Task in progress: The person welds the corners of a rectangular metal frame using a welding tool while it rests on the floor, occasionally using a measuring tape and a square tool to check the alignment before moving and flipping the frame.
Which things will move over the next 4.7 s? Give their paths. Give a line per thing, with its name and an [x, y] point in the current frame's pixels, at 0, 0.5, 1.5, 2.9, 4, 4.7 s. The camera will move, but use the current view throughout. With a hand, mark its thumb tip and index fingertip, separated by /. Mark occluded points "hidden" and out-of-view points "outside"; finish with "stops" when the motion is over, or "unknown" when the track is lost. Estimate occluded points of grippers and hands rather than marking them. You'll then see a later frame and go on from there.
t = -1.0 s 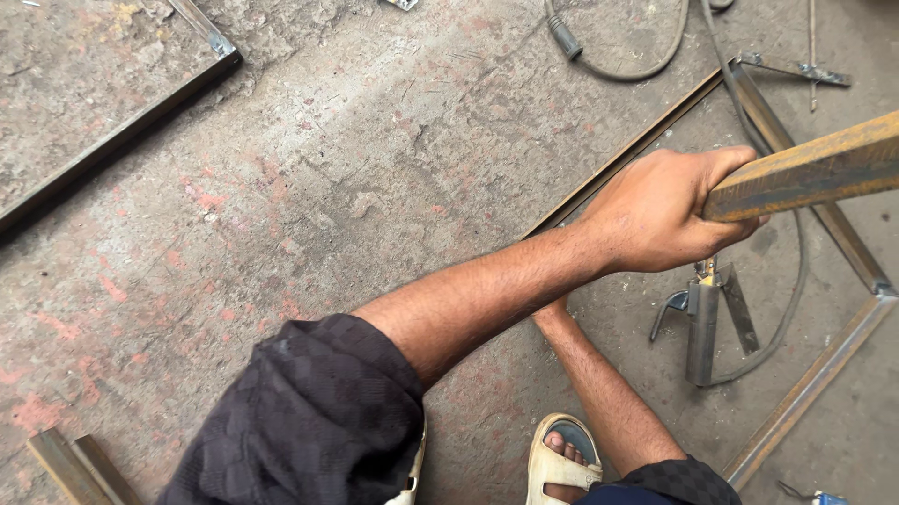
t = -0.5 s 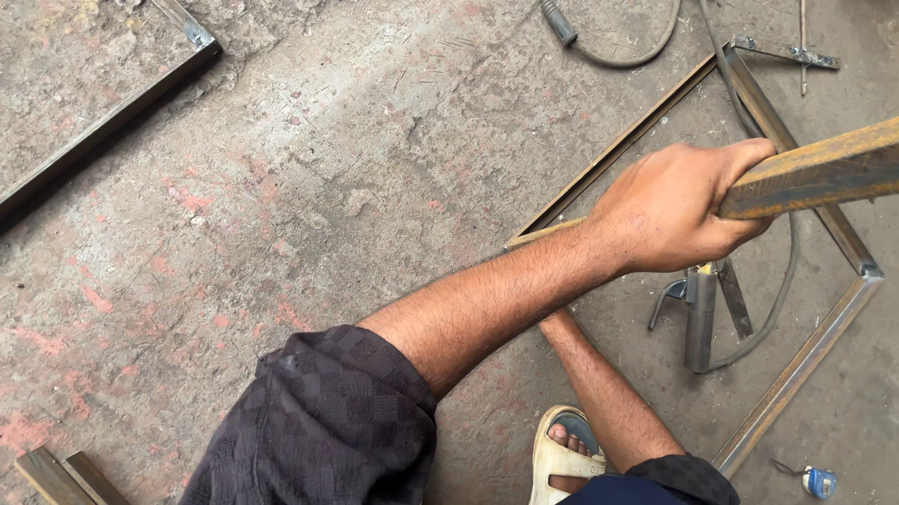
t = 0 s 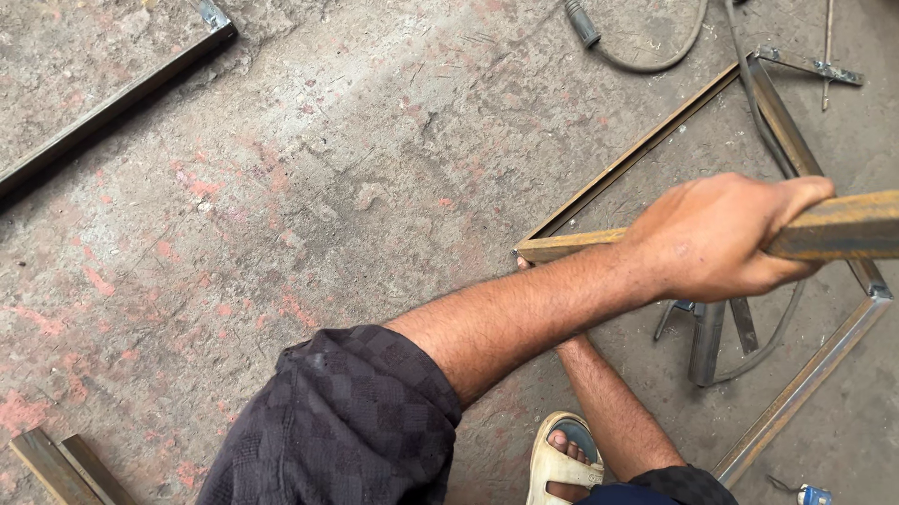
long rusty angle iron bar: [801, 231] [811, 257] [846, 205] [866, 191] [867, 191] [869, 201]
welding electrode holder with cable: [707, 337] [707, 337] [707, 337] [721, 398] [579, 422] [575, 427]
left hand: [823, 262]/[819, 215] [850, 294]/[853, 227] [888, 240]/[891, 175] [877, 230]/[863, 186] [887, 233]/[878, 179] [893, 237]/[875, 193]
right hand: [515, 268]/[521, 264] [515, 262]/[523, 264] [508, 278]/[518, 261] [676, 412]/[710, 382] [544, 432]/[557, 394] [542, 436]/[554, 396]

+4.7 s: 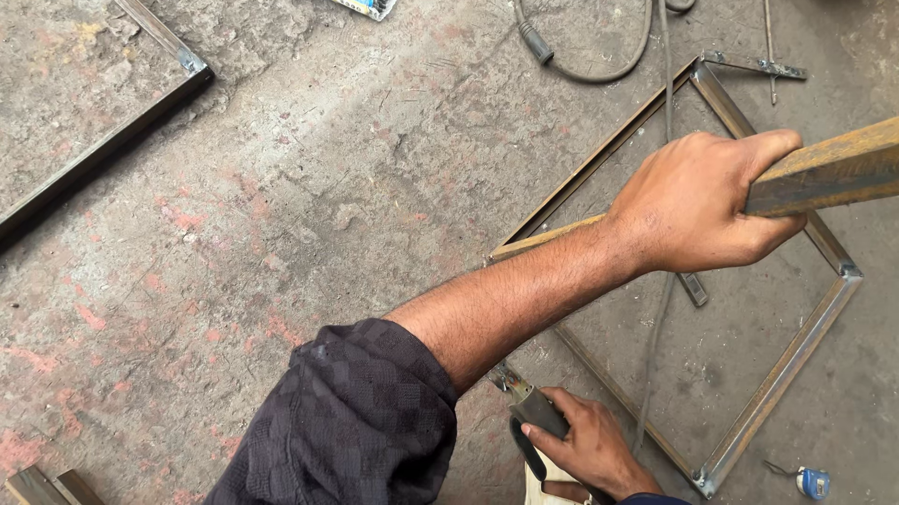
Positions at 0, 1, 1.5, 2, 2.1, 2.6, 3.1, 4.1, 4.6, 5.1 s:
long rusty angle iron bar: [780, 185] [786, 188] [784, 183] [793, 187] [794, 186] [797, 191] [801, 191] [793, 183] stops
left hand: [801, 215]/[784, 177] [812, 220]/[796, 178] [805, 215]/[792, 175] [820, 218]/[799, 178] [820, 219]/[801, 179] [817, 225]/[806, 180] [822, 222]/[813, 181] [810, 216]/[804, 177] [814, 214]/[804, 170] [816, 213]/[805, 173]

